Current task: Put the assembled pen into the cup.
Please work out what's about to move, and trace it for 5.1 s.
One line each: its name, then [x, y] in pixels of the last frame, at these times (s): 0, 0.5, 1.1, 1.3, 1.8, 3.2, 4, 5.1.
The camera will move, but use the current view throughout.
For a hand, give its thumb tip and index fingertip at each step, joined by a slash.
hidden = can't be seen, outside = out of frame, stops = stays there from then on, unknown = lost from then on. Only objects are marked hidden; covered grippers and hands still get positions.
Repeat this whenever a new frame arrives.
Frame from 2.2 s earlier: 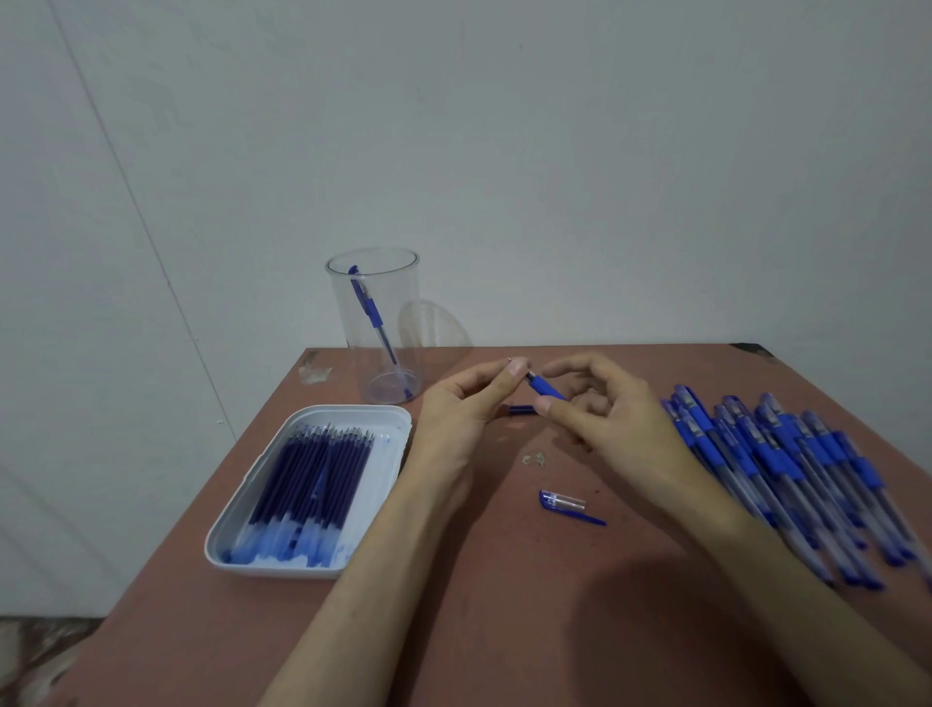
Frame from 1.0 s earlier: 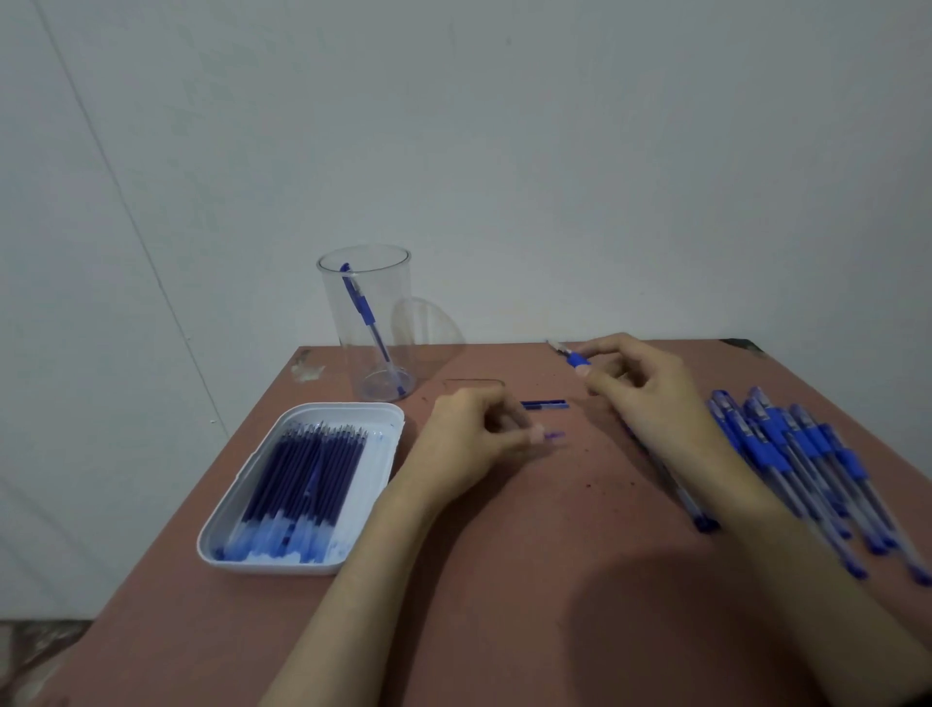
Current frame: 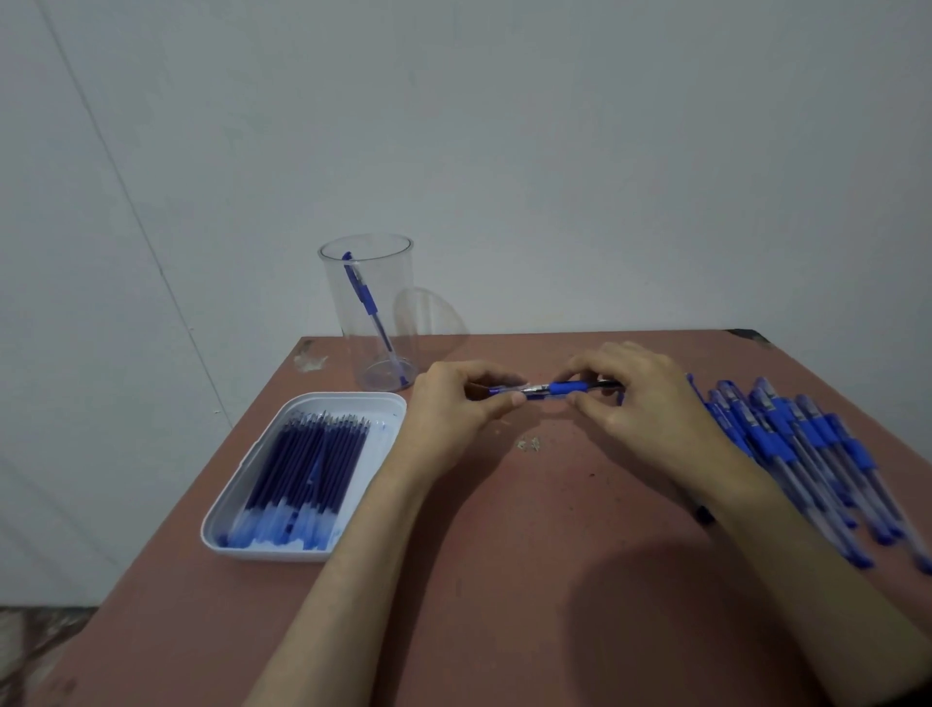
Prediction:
blue gel pen: [585, 386] [580, 392] [558, 384] [547, 335] [385, 206] [376, 312] stops
clear pen cap with blue clip: [518, 392] [521, 395] [511, 362] [519, 299] [374, 148] hidden hidden hidden
blue gel pen: hidden hidden hidden hidden hidden hidden [693, 446] [540, 407]
left hand: [522, 396]/[529, 379] [532, 398]/[543, 384] [524, 358]/[512, 323] [432, 291]/[357, 237] [410, 298]/[330, 256] [474, 331]/[477, 302] [517, 384]/[533, 377] [482, 370]/[491, 354]
right hand: [571, 393]/[554, 388] [553, 398]/[542, 387] [543, 389]/[526, 374] [538, 340]/[531, 318] [381, 195]/[373, 168] [552, 320]/[541, 320] [626, 391]/[660, 394] [517, 415]/[495, 402]

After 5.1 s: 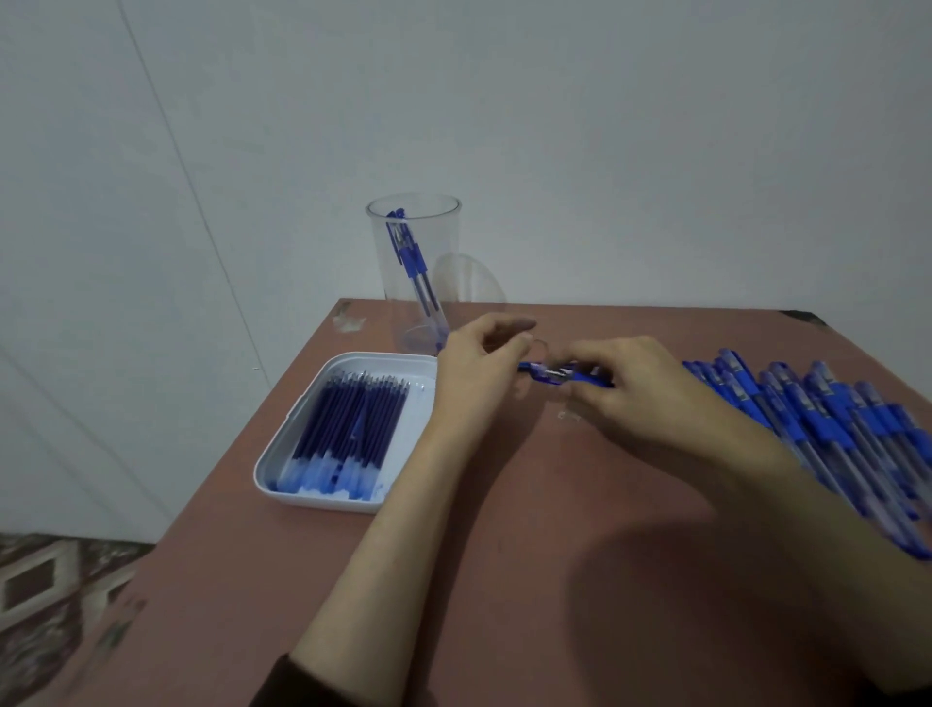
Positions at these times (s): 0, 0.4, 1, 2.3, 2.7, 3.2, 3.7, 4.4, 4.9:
blue gel pen: [585, 378] [632, 374] [676, 348] [617, 342] [638, 353] [650, 353] [635, 369] [687, 347] [675, 345]
clear pen cap with blue clip: [549, 373] [573, 364] [596, 450] stops
small metal pen tip cone: hidden hidden [631, 317] [581, 312] [534, 331] [574, 417] stops
blue ink refill: hidden hidden hidden hidden [592, 335] [607, 330] [584, 366] [536, 317] [555, 346]
left hand: [527, 337]/[538, 322] [574, 362]/[582, 351] [614, 446]/[588, 436] [568, 332]/[558, 295] [549, 332]/[545, 313] [575, 425]/[593, 397] [585, 367]/[586, 353] [477, 321]/[490, 312] [508, 340]/[524, 340]
right hand: [561, 384]/[539, 371] [582, 358]/[575, 361] [638, 338]/[635, 333] [590, 337]/[581, 330] [601, 354]/[599, 341] [612, 349]/[615, 340] [591, 375]/[585, 362] [661, 349]/[647, 335] [652, 347]/[640, 333]

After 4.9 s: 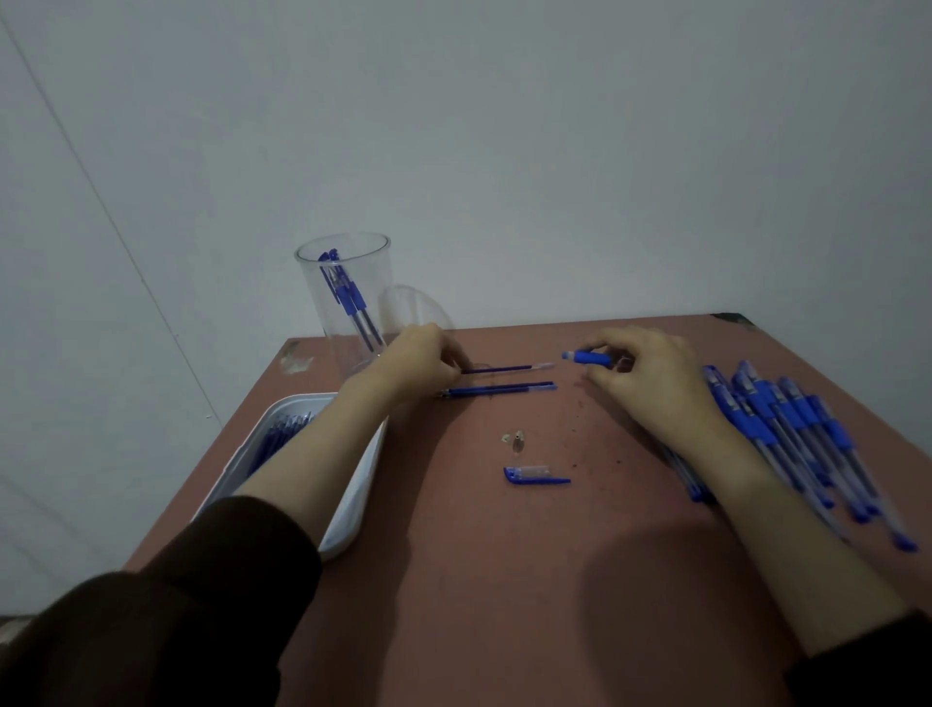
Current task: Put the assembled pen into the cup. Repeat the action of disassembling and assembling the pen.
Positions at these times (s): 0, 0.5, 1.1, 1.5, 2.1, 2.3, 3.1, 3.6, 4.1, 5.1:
blue gel pen: [606, 360] [585, 371] [534, 401] [539, 401] [549, 387] [571, 375] [574, 378] [579, 368] [567, 360] [538, 374]
small metal pen tip cone: [518, 442] [518, 442] [518, 442] [518, 442] [518, 442] [518, 442] [518, 442] [518, 442] [501, 357] [511, 351]
blue ink refill: [498, 369] [493, 386] [482, 387] [482, 387] [482, 387] [482, 387] [482, 387] hidden hidden hidden
blue ink refill: hidden hidden hidden [342, 467] [439, 332] [454, 344] [468, 350] [543, 314] [533, 339] hidden
left hand: [452, 368]/[470, 366] [443, 375]/[457, 378] [353, 406]/[351, 416] [352, 442]/[315, 448] [425, 314]/[422, 300] [426, 327]/[419, 320] [443, 336]/[438, 330] [518, 388]/[523, 363] [505, 367]/[508, 358] [513, 339]/[501, 307]
right hand: [585, 363]/[573, 351] [563, 373]/[549, 362] [506, 408]/[500, 390] [515, 411]/[509, 390] [526, 392]/[520, 380] [548, 375]/[536, 369] [546, 374]/[536, 356] [551, 340]/[536, 333] [544, 356]/[533, 350] [518, 363]/[525, 360]

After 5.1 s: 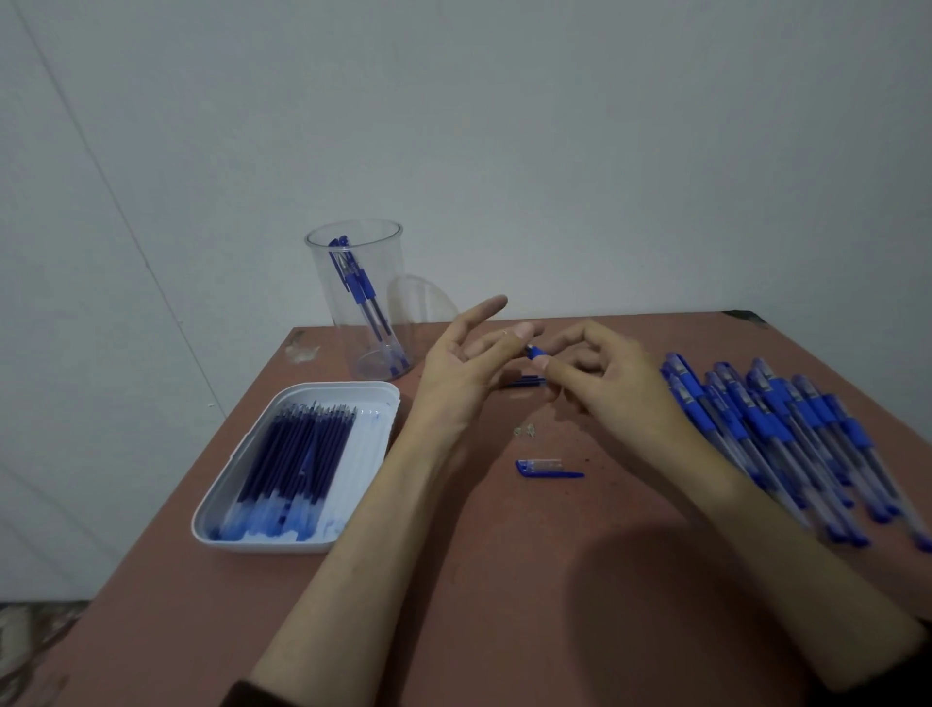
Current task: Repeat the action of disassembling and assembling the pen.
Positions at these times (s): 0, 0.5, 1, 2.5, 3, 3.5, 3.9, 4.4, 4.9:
blue gel pen: [553, 366] [551, 365] [560, 371] [605, 361] [580, 374] [575, 385] [554, 367] [343, 100] [353, 265]
clear pen cap with blue clip: [548, 468] [548, 468] [548, 468] [515, 378] [515, 378] [514, 388] [509, 349] [361, 20] [335, 216]
small metal pen tip cone: [526, 343] [527, 338] [521, 330] [543, 364] hidden hidden hidden hidden hidden
left hand: [529, 330]/[516, 297] [529, 330]/[514, 298] [526, 332]/[502, 299] [515, 385]/[512, 370] [530, 383]/[532, 369] [529, 394]/[527, 380] [527, 346]/[521, 313] [399, 276]/[282, 193] [393, 283]/[301, 212]
right hand: [533, 355]/[540, 351] [531, 352]/[535, 351] [540, 342]/[537, 349] [575, 365]/[556, 357] [553, 377]/[544, 367] [544, 385]/[535, 384] [544, 362]/[522, 347] [362, 94]/[360, 66] [360, 236]/[355, 231]

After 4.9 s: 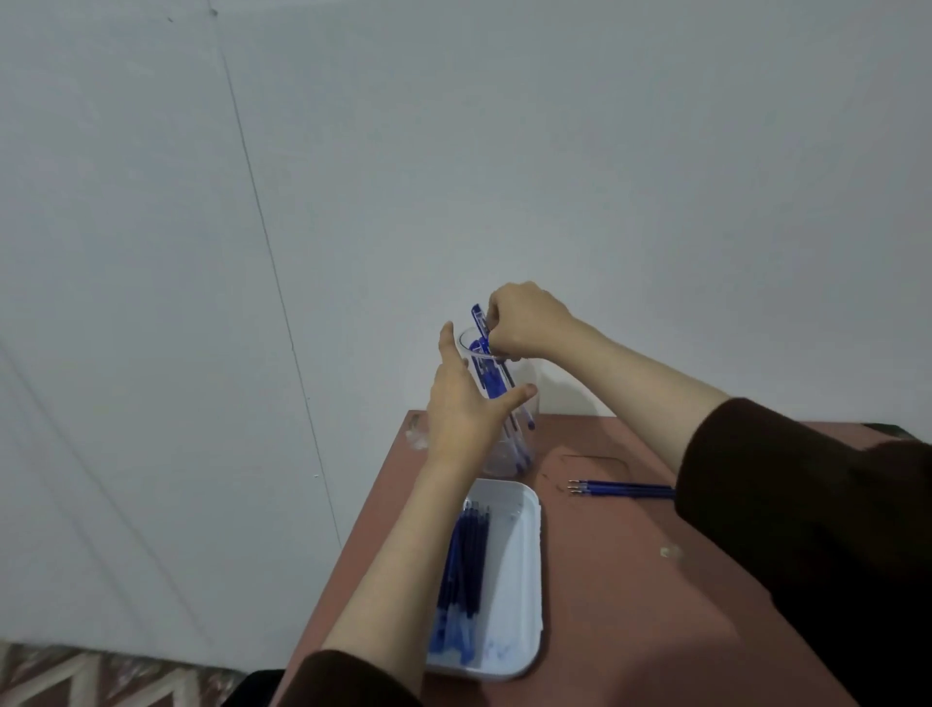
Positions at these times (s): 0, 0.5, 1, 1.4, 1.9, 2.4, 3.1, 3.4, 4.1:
blue gel pen: [497, 367] [500, 395] [504, 396] stops
blue gel pen: hidden hidden hidden hidden [902, 564] [903, 570] [722, 484] [701, 512] [772, 486]
clear pen cap with blue clip: hidden hidden hidden hidden hidden hidden [677, 466] [654, 496] [680, 524]
left hand: [537, 387]/[453, 318] [536, 387]/[455, 323] [592, 382]/[566, 333] [719, 502]/[723, 476] [692, 513]/[698, 482] [697, 509]/[699, 480] [622, 466]/[633, 443] [620, 480]/[637, 460] [667, 505]/[671, 504]
right hand: [503, 340]/[495, 334] [498, 340]/[491, 343] [613, 367]/[602, 356] [810, 502]/[825, 504] [850, 510]/[902, 517] [847, 503]/[883, 509] [679, 480]/[659, 472] [657, 498]/[633, 471] [739, 482]/[728, 459]

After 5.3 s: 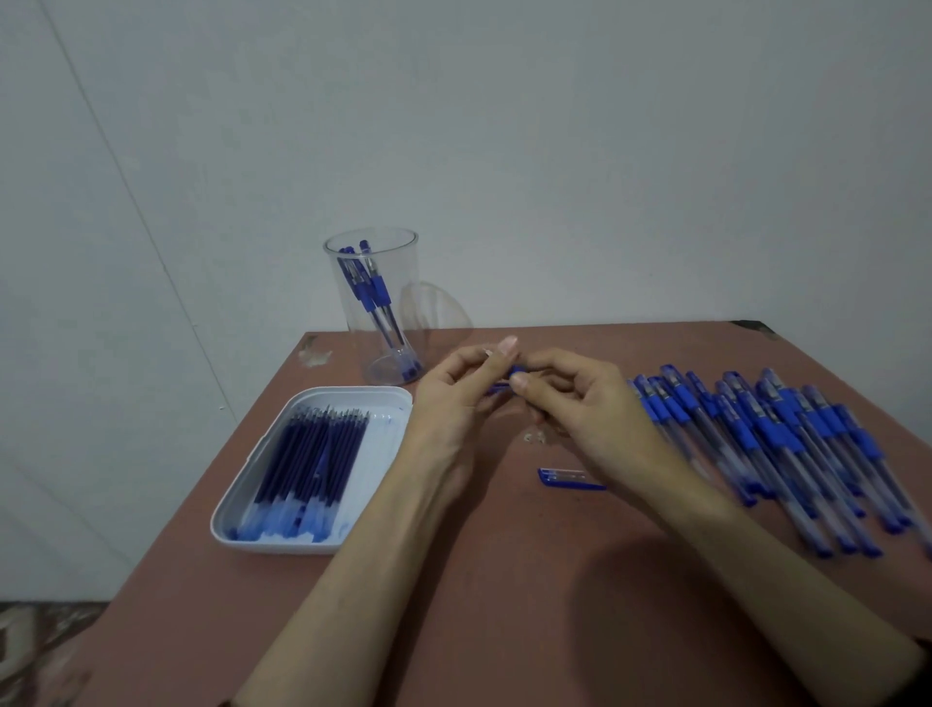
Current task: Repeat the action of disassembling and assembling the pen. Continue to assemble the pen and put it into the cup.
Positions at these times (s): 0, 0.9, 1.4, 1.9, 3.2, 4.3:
blue gel pen: [533, 379] [582, 381] [603, 368] [586, 382] [648, 360] [551, 392]
small metal pen tip cone: [497, 356] [474, 355] [537, 441] stops
blue ink refill: hidden [526, 368] [558, 346] [534, 377] [498, 346] [492, 378]
left hand: [515, 345]/[518, 352] [490, 350]/[489, 341] [539, 454]/[557, 414] [535, 381]/[523, 352] [460, 352]/[462, 347] [372, 400]/[372, 402]
right hand: [516, 376]/[501, 372] [542, 379]/[544, 370] [573, 360]/[572, 352] [550, 386]/[546, 375] [606, 365]/[592, 364] [525, 389]/[513, 382]

